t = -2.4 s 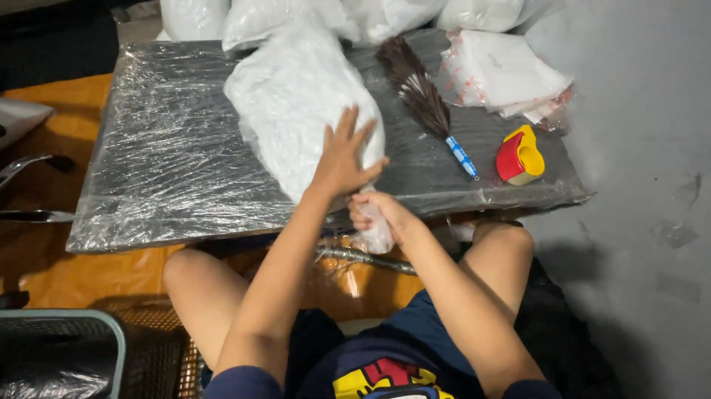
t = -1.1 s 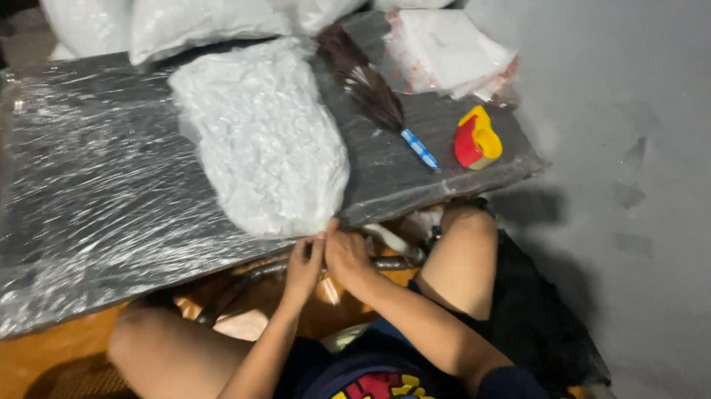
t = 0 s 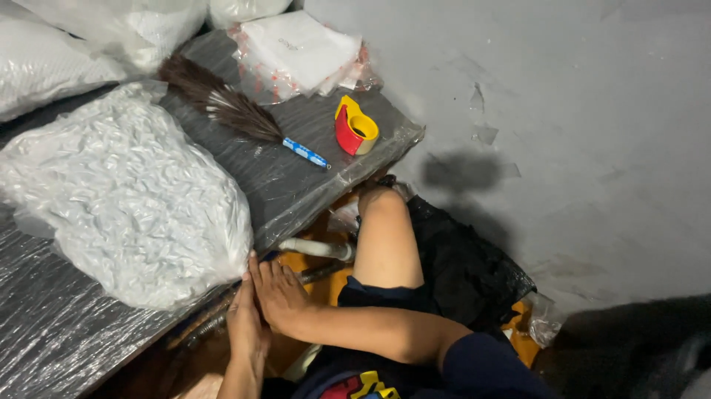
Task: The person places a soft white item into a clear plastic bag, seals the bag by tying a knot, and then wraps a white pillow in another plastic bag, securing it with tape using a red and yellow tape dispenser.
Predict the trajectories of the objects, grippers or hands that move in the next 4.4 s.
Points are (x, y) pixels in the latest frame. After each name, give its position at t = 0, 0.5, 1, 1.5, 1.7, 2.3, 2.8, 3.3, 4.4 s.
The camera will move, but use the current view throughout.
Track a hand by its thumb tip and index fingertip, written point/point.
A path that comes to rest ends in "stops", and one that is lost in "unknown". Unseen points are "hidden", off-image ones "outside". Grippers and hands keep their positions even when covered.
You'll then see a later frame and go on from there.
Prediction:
clear plastic bag with soft white item: (133, 197) (131, 191) (135, 194) (134, 195) (129, 200) (131, 228) (124, 229) (131, 230) (136, 236)
strip of clear tape: hidden hidden hidden hidden (588, 44) (302, 253) (341, 180) (367, 228) (314, 231)
left hand: (244, 279)/(258, 271) (242, 275)/(259, 274) (245, 277)/(261, 277) (243, 276)/(260, 279) (241, 279)/(252, 273) (239, 273)/(247, 281) stops
right hand: (263, 293)/(256, 254) (564, 3)/outside outside/(695, 1) outside (629, 22)/(625, 17) (289, 229)/(286, 228) (376, 168)/(376, 169) (366, 212)/(370, 204) (313, 245)/(313, 225)

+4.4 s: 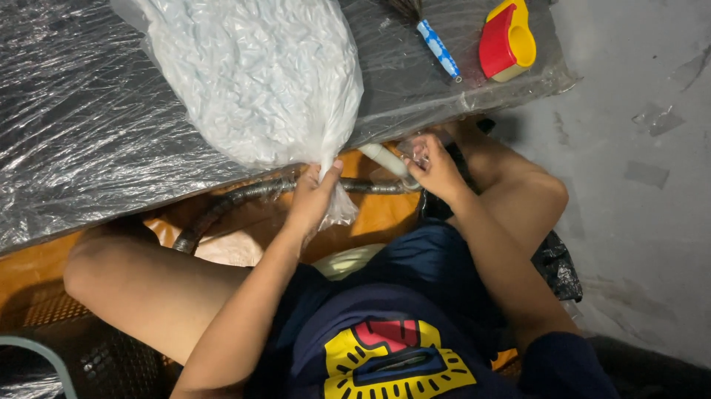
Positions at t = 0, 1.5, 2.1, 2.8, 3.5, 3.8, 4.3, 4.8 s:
clear plastic bag with soft white item: (258, 69) (261, 71) (261, 74) (278, 72) (280, 81) (278, 83) (280, 80) (271, 76)
strip of clear tape: (412, 151) (384, 182) (379, 190) (373, 199) (384, 205) (383, 212) (445, 244) (366, 251)
left hand: (338, 162)/(337, 176) (351, 160)/(359, 169) (363, 155)/(367, 154) (380, 153)/(385, 159) (367, 159)/(372, 172) (366, 158)/(374, 167) (371, 160)/(370, 173) (364, 159)/(370, 175)
right hand: (405, 165)/(414, 144) (395, 185)/(394, 173) (384, 206)/(390, 177) (375, 220)/(361, 198) (383, 213)/(385, 209) (392, 218)/(389, 210) (479, 272)/(461, 238) (385, 262)/(373, 245)

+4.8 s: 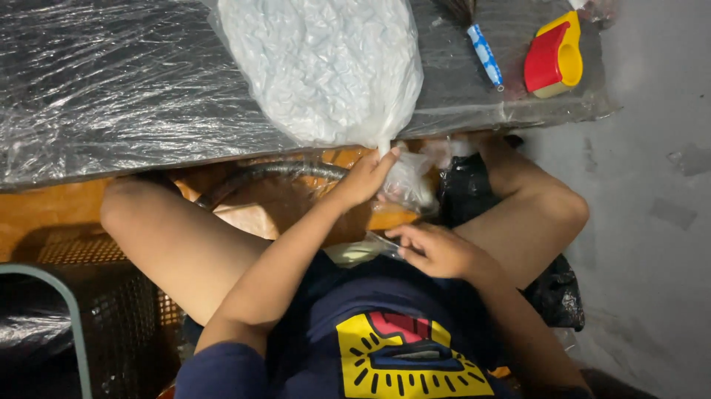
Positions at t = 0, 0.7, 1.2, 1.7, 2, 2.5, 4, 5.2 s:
clear plastic bag with soft white item: (322, 58) (317, 57) (315, 58) (318, 63) (319, 59) (319, 49) (328, 73) (325, 86)
strip of clear tape: (384, 243) (406, 220) (360, 175) (354, 181) (360, 184) (367, 178) hidden (395, 195)
left hand: (397, 153)/(398, 170) (386, 159)/(378, 159) (352, 177)/(356, 167) (338, 170)/(344, 167) (339, 174)/(357, 181) (341, 176)/(366, 192) (375, 202)/(372, 199) (377, 188)/(376, 189)
right hand: (402, 256)/(392, 239) (426, 230)/(414, 214) (377, 179)/(372, 169) (361, 182)/(359, 176) (374, 185)/(378, 186) (374, 171)/(363, 165) (319, 222)/(325, 210) (426, 191)/(399, 186)

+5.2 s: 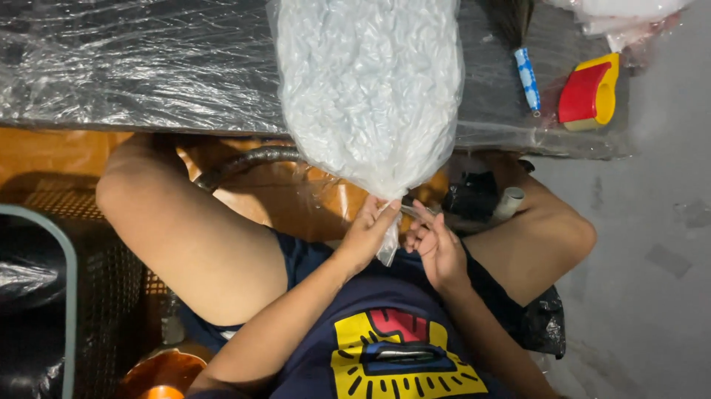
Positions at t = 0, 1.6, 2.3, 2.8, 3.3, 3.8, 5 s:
strip of clear tape: (410, 211) (389, 207) (391, 204) (398, 209) (410, 218) (421, 216) (420, 212)
left hand: (398, 202)/(395, 202) (384, 203)/(388, 207) (388, 207)/(394, 220) (383, 219)/(383, 233) (405, 222)/(407, 218) (412, 212)/(413, 219) (413, 212)/(412, 219)
right hand: (443, 214)/(416, 202) (359, 185)/(347, 176) (395, 203)/(395, 191) (368, 220)/(340, 201) (421, 228)/(423, 237) (447, 222)/(433, 221) (435, 217)/(435, 209)

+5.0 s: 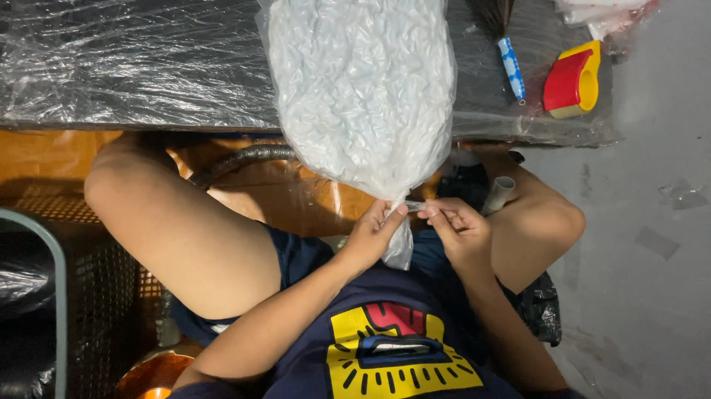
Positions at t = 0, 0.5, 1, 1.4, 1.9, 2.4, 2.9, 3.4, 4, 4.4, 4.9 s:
clear plastic bag with soft white item: (362, 84) (356, 85) (357, 87) (358, 88) (357, 89) (361, 79) (363, 68) (364, 52) (368, 41) (370, 44) (367, 73)
left hand: (407, 206)/(407, 214) (405, 209)/(402, 205) stops
right hand: (430, 210)/(429, 202) (430, 208)/(437, 202) (428, 218)/(447, 196) (422, 199)/(427, 189) (435, 203)/(423, 199) (416, 212)/(416, 197) (419, 211)/(416, 195) (425, 208)/(422, 204) (423, 219)/(416, 208) (426, 222)/(416, 210) (427, 212)/(426, 226)

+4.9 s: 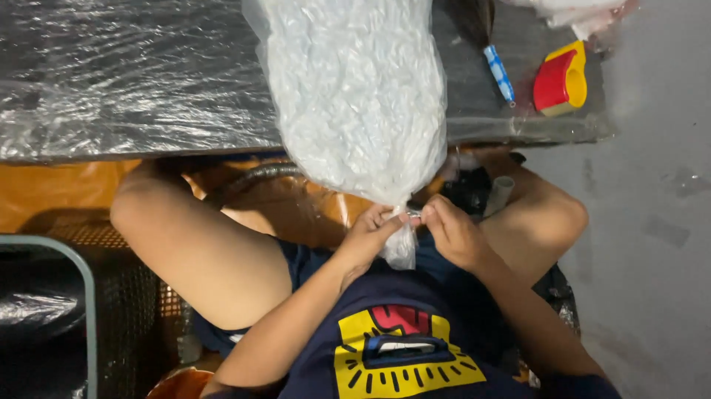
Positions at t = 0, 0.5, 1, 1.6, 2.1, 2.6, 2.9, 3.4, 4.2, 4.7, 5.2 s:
clear plastic bag with soft white item: (355, 91) (353, 93) (349, 88) (352, 65) (351, 64) (358, 67) (357, 71) (373, 64) (363, 32) (347, 15) outside
strip of clear tape: (412, 214) (412, 212) (405, 217) (395, 211) hidden hidden hidden hidden hidden hidden hidden
left hand: (408, 214)/(402, 208) (403, 213)/(407, 208) (401, 214)/(399, 206) (399, 216)/(399, 211) (387, 215)/(375, 213) (379, 209)/(386, 219) (372, 208)/(380, 199) (387, 238)/(385, 211) (366, 135)/(368, 129) (382, 137)/(354, 119) (365, 146)/(356, 60)
right hand: (426, 210)/(427, 224) (424, 199)/(432, 226) (418, 214)/(427, 237) (402, 212)/(403, 205) (391, 214)/(399, 203) (398, 226)/(396, 207) (397, 226)/(393, 201) (416, 205)/(412, 191) (375, 184)/(374, 155) (363, 142)/(368, 86) (371, 127)/(366, 71)

